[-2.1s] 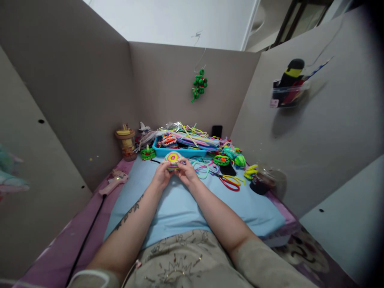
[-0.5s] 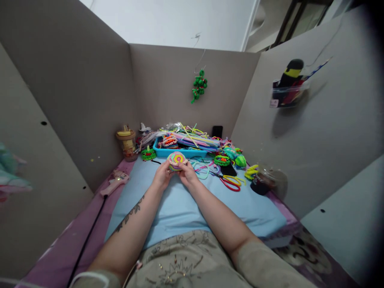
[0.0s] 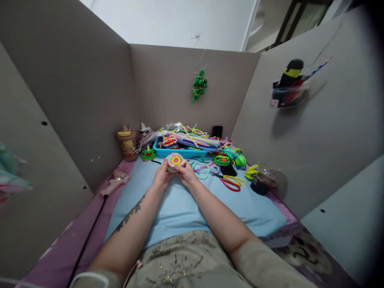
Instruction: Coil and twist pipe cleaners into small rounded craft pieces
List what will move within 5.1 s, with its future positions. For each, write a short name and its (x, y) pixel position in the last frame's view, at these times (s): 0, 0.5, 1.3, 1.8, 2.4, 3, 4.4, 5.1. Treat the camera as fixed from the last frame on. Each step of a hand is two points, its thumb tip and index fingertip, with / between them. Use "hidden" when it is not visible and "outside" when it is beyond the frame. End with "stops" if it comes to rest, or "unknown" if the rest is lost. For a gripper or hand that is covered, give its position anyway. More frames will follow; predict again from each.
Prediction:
pastel striped coiled pipe cleaner piece: (175, 162) (175, 162) (170, 163) (166, 164) (167, 164) (167, 165) (170, 161) (168, 163)
left hand: (168, 158)/(174, 159) (172, 160)/(175, 159) (163, 159)/(169, 157) (157, 158)/(164, 156) (158, 159)/(163, 156) (159, 158)/(164, 156) (177, 167)/(171, 162) (173, 165)/(169, 161)
right hand: (174, 166)/(178, 159) (176, 164)/(180, 161) (174, 168)/(176, 159) (182, 162)/(183, 161) (181, 165)/(185, 162) (182, 164)/(185, 162) (179, 163)/(179, 162) (197, 153)/(195, 158)

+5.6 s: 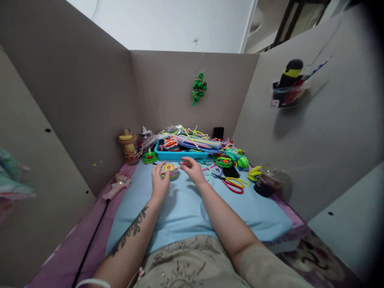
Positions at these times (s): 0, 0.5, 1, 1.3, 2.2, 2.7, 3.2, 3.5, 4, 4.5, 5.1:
left hand: (170, 171)/(168, 165) (173, 177)/(174, 180) (173, 179)/(175, 175) (176, 182)/(178, 181) (165, 174)/(166, 178) (164, 172)/(164, 172) (166, 168)/(167, 171) (166, 167)/(166, 170) (151, 170)/(153, 165) (152, 169)/(154, 164) (164, 172)/(161, 162)
right hand: (180, 167)/(182, 160) (172, 179)/(175, 164) (180, 181)/(174, 163) (177, 180)/(174, 164) (177, 182)/(172, 165) (186, 171)/(168, 167) (186, 170)/(166, 169) (192, 161)/(168, 166) (203, 156)/(185, 155) (184, 164)/(184, 165) (176, 170)/(176, 160)

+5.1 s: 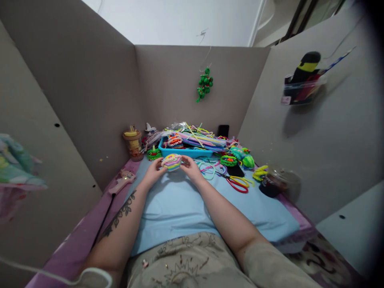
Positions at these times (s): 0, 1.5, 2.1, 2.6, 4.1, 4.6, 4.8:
pastel striped coiled pipe cleaner piece: (172, 162) (171, 170) stops
left hand: (168, 168)/(165, 159) (173, 168)/(174, 164) stops
right hand: (180, 167)/(180, 157) (180, 169)/(176, 169) stops

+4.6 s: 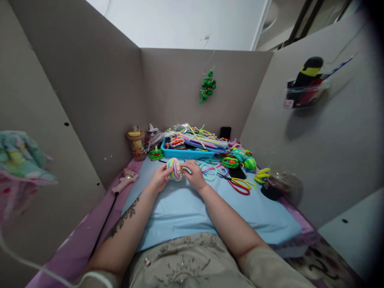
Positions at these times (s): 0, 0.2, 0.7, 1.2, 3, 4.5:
pastel striped coiled pipe cleaner piece: (175, 170) (175, 170) (171, 166) (171, 165) (177, 163) (155, 157)
left hand: (174, 168)/(175, 164) (175, 168)/(176, 165) (172, 165)/(172, 162) (171, 167)/(171, 162) (175, 169)/(177, 163) (150, 159)/(148, 153)
right hand: (182, 169)/(179, 168) (181, 169)/(179, 169) (193, 162)/(193, 165) (190, 165)/(196, 167) (184, 162)/(183, 163) (168, 178)/(165, 177)

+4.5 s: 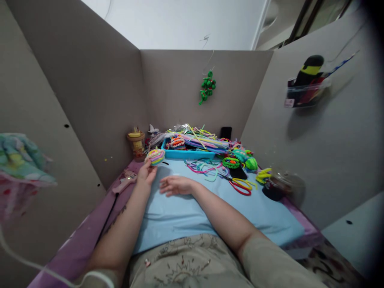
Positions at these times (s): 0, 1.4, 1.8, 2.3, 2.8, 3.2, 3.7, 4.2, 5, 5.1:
pastel striped coiled pipe cleaner piece: (155, 158) (174, 174) (171, 173) stops
left hand: (150, 159)/(148, 153) (171, 170)/(171, 167) (167, 171)/(168, 166) (169, 173)/(171, 168) (172, 170)/(170, 167) (173, 170)/(170, 168) (169, 169)/(170, 167) (172, 171)/(171, 168) stops
right hand: (168, 178)/(165, 177) (180, 169)/(178, 169) (182, 170)/(176, 167) (176, 176)/(172, 172) (179, 172)/(176, 169) (176, 171)/(175, 171) (176, 172)/(173, 170) (173, 172)/(171, 171) (174, 172)/(175, 173) (175, 172)/(175, 172)

